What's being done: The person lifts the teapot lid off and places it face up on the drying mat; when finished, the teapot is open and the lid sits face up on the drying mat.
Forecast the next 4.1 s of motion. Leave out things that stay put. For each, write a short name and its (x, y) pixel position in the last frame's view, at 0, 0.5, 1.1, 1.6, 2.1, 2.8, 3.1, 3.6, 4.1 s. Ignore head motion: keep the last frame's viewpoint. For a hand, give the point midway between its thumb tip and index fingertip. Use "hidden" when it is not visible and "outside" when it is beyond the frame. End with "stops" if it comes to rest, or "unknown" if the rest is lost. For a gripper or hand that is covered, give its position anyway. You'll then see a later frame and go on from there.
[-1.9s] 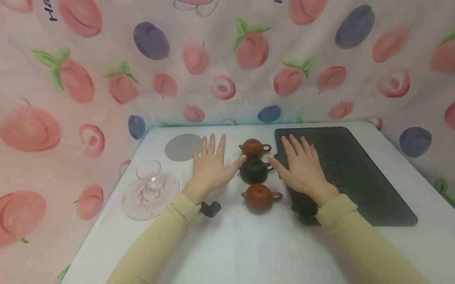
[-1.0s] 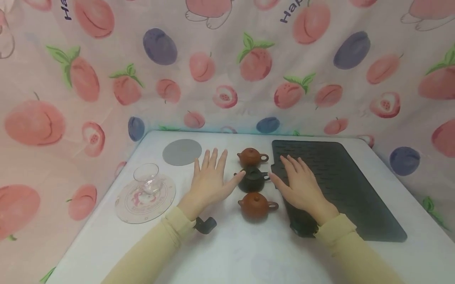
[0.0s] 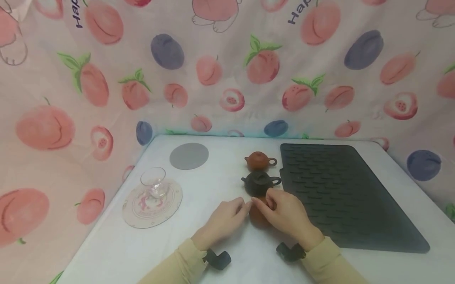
brown clay teapot lid: (260, 205) (260, 205) (262, 205) (270, 199) (279, 190) (285, 189) (288, 188) (294, 187) (295, 187)
right hand: (264, 204) (266, 204) (266, 202) (274, 193) (281, 184) (285, 179) (289, 177) stops

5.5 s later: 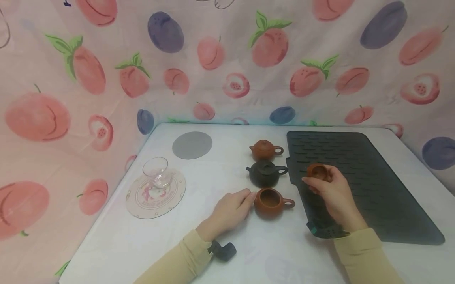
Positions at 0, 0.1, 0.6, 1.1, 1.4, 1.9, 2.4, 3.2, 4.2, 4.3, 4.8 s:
brown clay teapot lid: (318, 173) (320, 173) (321, 171) (325, 171) (329, 170) (338, 169) (347, 170) (362, 172) (374, 173) (374, 173) (378, 174)
right hand: (311, 170) (312, 170) (314, 168) (321, 168) (323, 168) (333, 167) (339, 167) (358, 169) (371, 171) stops

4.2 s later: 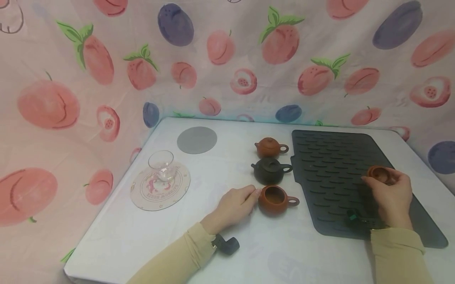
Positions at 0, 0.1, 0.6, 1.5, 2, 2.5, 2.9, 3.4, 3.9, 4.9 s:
brown clay teapot lid: (380, 175) (380, 175) (384, 176) (397, 182) stops
right hand: (377, 173) (377, 173) (380, 174) (397, 180) (400, 181) (405, 180) (404, 180) (404, 180) (404, 181) (406, 172)

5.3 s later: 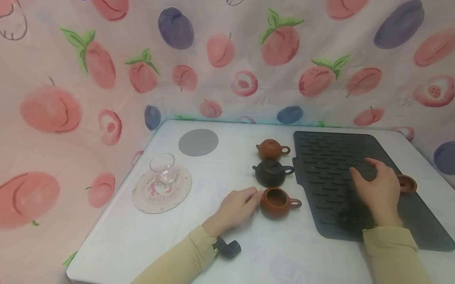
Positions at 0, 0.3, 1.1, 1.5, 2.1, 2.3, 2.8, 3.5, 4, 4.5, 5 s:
black teapot lid: (270, 166) (270, 166) (270, 166) (270, 166) (271, 168) (271, 167) (271, 167) (271, 167) (272, 166) (275, 163) (279, 159)
left hand: (259, 198) (260, 198) (255, 167) stops
right hand: (362, 164) (340, 162) (284, 152) (276, 161) (274, 165) (273, 165) (273, 165) (274, 165) (275, 164) (277, 161) (281, 156)

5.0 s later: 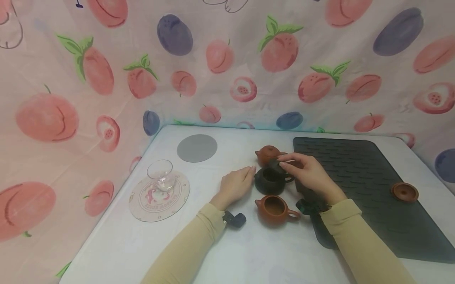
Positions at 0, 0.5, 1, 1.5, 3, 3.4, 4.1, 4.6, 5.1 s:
black teapot lid: (278, 166) (284, 162) (289, 158) (292, 158) (311, 160) (313, 160) (319, 159) (326, 159) (332, 160)
right hand: (280, 163) (286, 159) (293, 158) (295, 156) (300, 160) (305, 158) (311, 157) (317, 156) (324, 157)

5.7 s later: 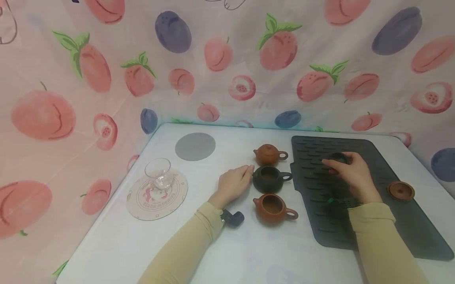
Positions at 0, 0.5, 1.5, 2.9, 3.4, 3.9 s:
black teapot lid: (339, 159) (343, 160) (351, 165) (360, 174) (362, 176) (363, 178)
right hand: (333, 156) (338, 157) (345, 162) (358, 171) (361, 176) (362, 179)

